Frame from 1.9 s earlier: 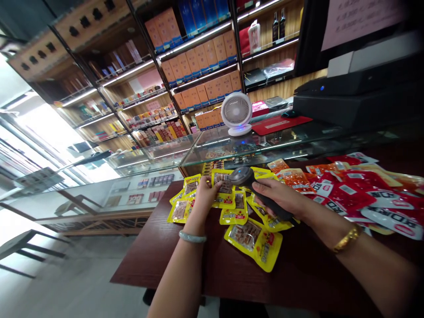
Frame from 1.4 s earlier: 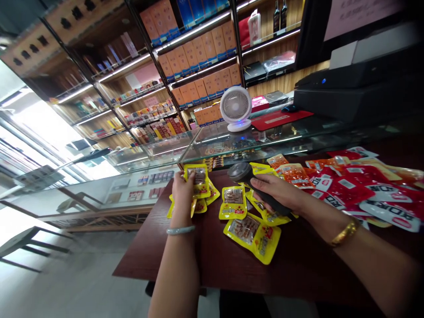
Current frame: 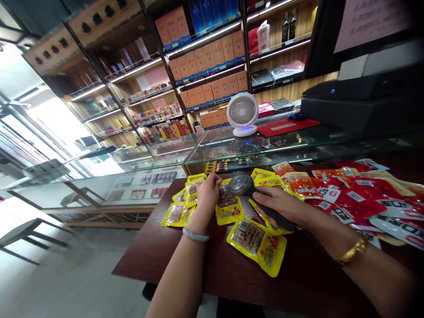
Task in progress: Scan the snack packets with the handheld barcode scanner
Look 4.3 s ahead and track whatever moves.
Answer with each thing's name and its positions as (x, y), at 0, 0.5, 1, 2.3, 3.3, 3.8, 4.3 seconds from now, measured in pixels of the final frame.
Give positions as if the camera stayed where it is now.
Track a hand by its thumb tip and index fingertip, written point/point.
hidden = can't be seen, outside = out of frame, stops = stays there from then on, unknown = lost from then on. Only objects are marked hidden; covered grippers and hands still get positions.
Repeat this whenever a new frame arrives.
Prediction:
black handheld barcode scanner: (255, 196) (257, 195) (260, 193) (250, 209) (322, 179) (310, 194) (296, 205)
yellow snack packet: (229, 206) (200, 197) hidden hidden hidden hidden hidden
yellow snack packet: (256, 244) (256, 244) (256, 244) hidden (198, 204) stops
yellow snack packet: hidden hidden hidden (276, 195) (276, 195) (265, 192) (255, 189)
left hand: (218, 181)/(220, 182) (189, 180)/(190, 182) (231, 201)/(230, 197) unknown
right hand: (252, 194)/(256, 203) (252, 194)/(256, 202) (254, 189)/(256, 196) (246, 207)/(246, 214) (311, 169)/(316, 184) (303, 195)/(297, 195) (292, 211)/(285, 210)

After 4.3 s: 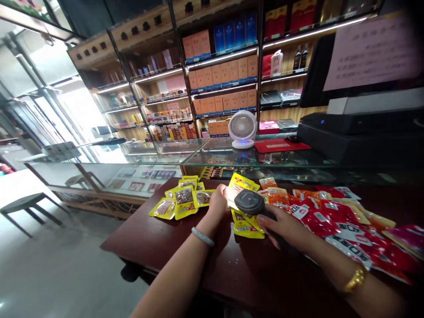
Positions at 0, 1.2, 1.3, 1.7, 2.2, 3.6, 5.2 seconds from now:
black handheld barcode scanner: (261, 213) (269, 206) (268, 207) (265, 210) (268, 207) (264, 213) (281, 201)
yellow snack packet: (237, 196) (204, 194) (204, 194) (204, 194) hidden hidden hidden
yellow snack packet: hidden (254, 213) (253, 214) (245, 206) (212, 193) hidden (203, 193)
yellow snack packet: (248, 226) (248, 226) (248, 226) (248, 226) (248, 226) (221, 206) (219, 222)
yellow snack packet: hidden hidden hidden hidden (240, 191) (240, 191) (257, 194)
left hand: (227, 190)/(228, 194) (245, 205)/(235, 201) (243, 204)/(235, 200) (232, 194)/(230, 193) (204, 182)/(200, 179) (215, 186)/(214, 188) (250, 193)/(245, 192)
right hand: (255, 216)/(253, 217) (262, 205)/(267, 212) (261, 205)/(266, 212) (260, 209)/(263, 215) (262, 206)/(267, 214) (258, 214)/(263, 221) (271, 195)/(275, 203)

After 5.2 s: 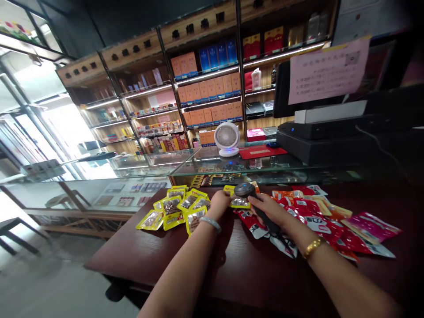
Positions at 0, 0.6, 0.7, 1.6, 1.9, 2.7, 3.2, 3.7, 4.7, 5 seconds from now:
black handheld barcode scanner: (256, 202) (247, 212) (245, 212) (246, 209) (249, 206) (244, 213) (253, 201) (258, 197) (268, 191) (261, 198)
yellow snack packet: (238, 198) (228, 222) (225, 220) (210, 205) stops
yellow snack packet: hidden (227, 194) (227, 194) (227, 194) (227, 194) (224, 199) (201, 197) (192, 189) stops
small orange snack packet: hidden hidden hidden hidden hidden hidden hidden (241, 200) (243, 195) (230, 190)
left hand: (234, 198)/(230, 198) (232, 212)/(224, 212) (229, 206)/(225, 207) (204, 193)/(198, 185) (228, 201)/(219, 199) (219, 194)/(220, 197) (198, 191)/(194, 188) (223, 209)/(219, 201) (239, 193)/(234, 195) (227, 189)/(223, 192)
right hand: (246, 197)/(252, 204) (240, 209)/(244, 216) (239, 211)/(244, 217) (241, 210)/(246, 216) (242, 204)/(247, 211) (240, 207)/(242, 216) (247, 197)/(251, 208) (254, 190)/(258, 202) (263, 184)/(265, 195) (256, 192)/(259, 202)

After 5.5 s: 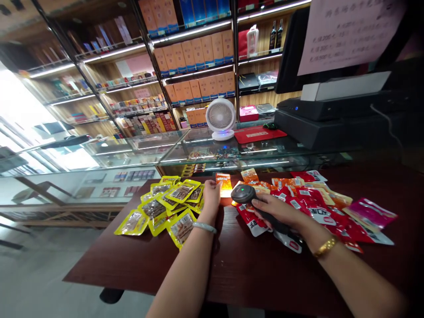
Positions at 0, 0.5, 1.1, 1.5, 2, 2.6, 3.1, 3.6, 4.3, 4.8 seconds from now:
black handheld barcode scanner: (256, 205) (265, 194) (267, 192) (265, 194) (259, 198) (262, 195) (261, 195) (262, 194) (264, 194) (278, 214)
small orange snack packet: hidden hidden (247, 194) (230, 182) (225, 186) (213, 191) (213, 191) (213, 191) (213, 191) hidden
small orange snack packet: hidden hidden hidden hidden hidden (243, 202) (240, 199) (230, 187) (217, 186) (216, 187)
left hand: (220, 182)/(216, 183) (222, 190)/(216, 180) (249, 189)/(236, 185) (225, 180)/(217, 179) (220, 183)/(212, 183) (241, 197)/(238, 190) (240, 198)/(233, 194) (228, 191)/(220, 187) (215, 187)/(208, 179) (252, 205)/(241, 199)
right hand: (251, 200)/(254, 208) (260, 189)/(262, 197) (263, 184)/(261, 191) (259, 188)/(259, 195) (253, 193)/(257, 201) (256, 191)/(258, 200) (255, 191)/(258, 200) (257, 190)/(259, 198) (259, 189)/(260, 196) (273, 211)/(273, 219)

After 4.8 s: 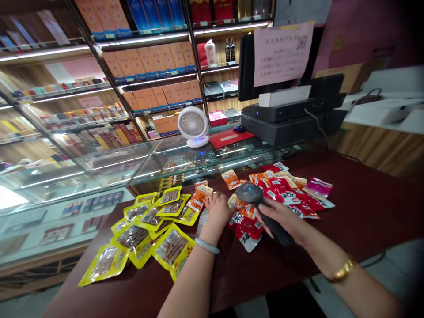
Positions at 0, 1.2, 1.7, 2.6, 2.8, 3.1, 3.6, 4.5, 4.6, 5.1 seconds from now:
black handheld barcode scanner: (261, 207) (248, 224) (255, 222) (255, 226) (250, 226) (245, 234) (279, 234) (278, 243) stops
small orange snack packet: (240, 206) (205, 210) (197, 203) (197, 203) hidden hidden hidden hidden hidden hidden
small orange snack packet: (231, 179) (231, 179) (231, 179) (224, 195) (216, 205) (211, 214) (202, 217) (199, 202) stops
red and white snack packet: hidden hidden hidden hidden hidden hidden (242, 222) (227, 216) (222, 213) (225, 215)
left hand: (237, 204)/(226, 201) (193, 191)/(194, 195) (230, 187)/(221, 188) (224, 206)/(216, 202) (222, 216)/(211, 212) (215, 224)/(206, 218) (202, 234)/(191, 221) (215, 209)/(210, 211) (210, 210)/(205, 213) (212, 212)/(211, 221)
right hand: (257, 205)/(258, 212) (245, 220)/(246, 228) (253, 220)/(251, 225) (256, 224)/(251, 232) (253, 226)/(248, 237) (247, 233)/(241, 241) (283, 234)/(272, 240) (283, 241)/(266, 244) (279, 243)/(264, 246) (280, 242)/(272, 254)

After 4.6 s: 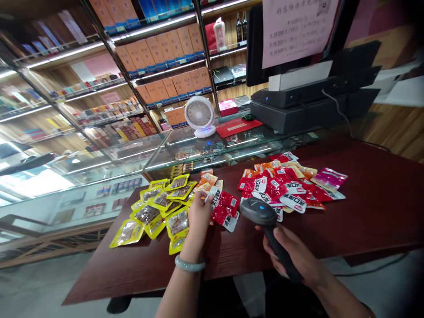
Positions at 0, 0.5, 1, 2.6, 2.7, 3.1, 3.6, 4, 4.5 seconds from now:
black handheld barcode scanner: (268, 229) (269, 228) (268, 231) (265, 234) (262, 237) (251, 237) (258, 215) (263, 212) (264, 216)
red and white snack packet: (221, 199) (223, 200) (215, 202) (195, 206) stops
red and white snack packet: (227, 218) (227, 218) (227, 218) (228, 205) (222, 202) (218, 200) (205, 198) (201, 194) (201, 194)
red and white snack packet: hidden hidden hidden (246, 184) (246, 184) (246, 184) (246, 184) (246, 184) (232, 181)
left hand: (212, 196)/(207, 199) (213, 197)/(212, 205) (203, 197)/(203, 204) (222, 204)/(219, 206) (216, 200)/(213, 203) (211, 199)/(208, 203) (203, 192)/(195, 186) (243, 183)/(246, 178) (226, 176)/(225, 179)
right hand: (273, 228)/(259, 230) (274, 227)/(267, 238) (272, 229)/(264, 239) (269, 234)/(260, 238) (266, 237)/(259, 243) (253, 236)/(248, 241) (259, 212)/(253, 217) (269, 210)/(256, 214) (268, 215)/(257, 217)

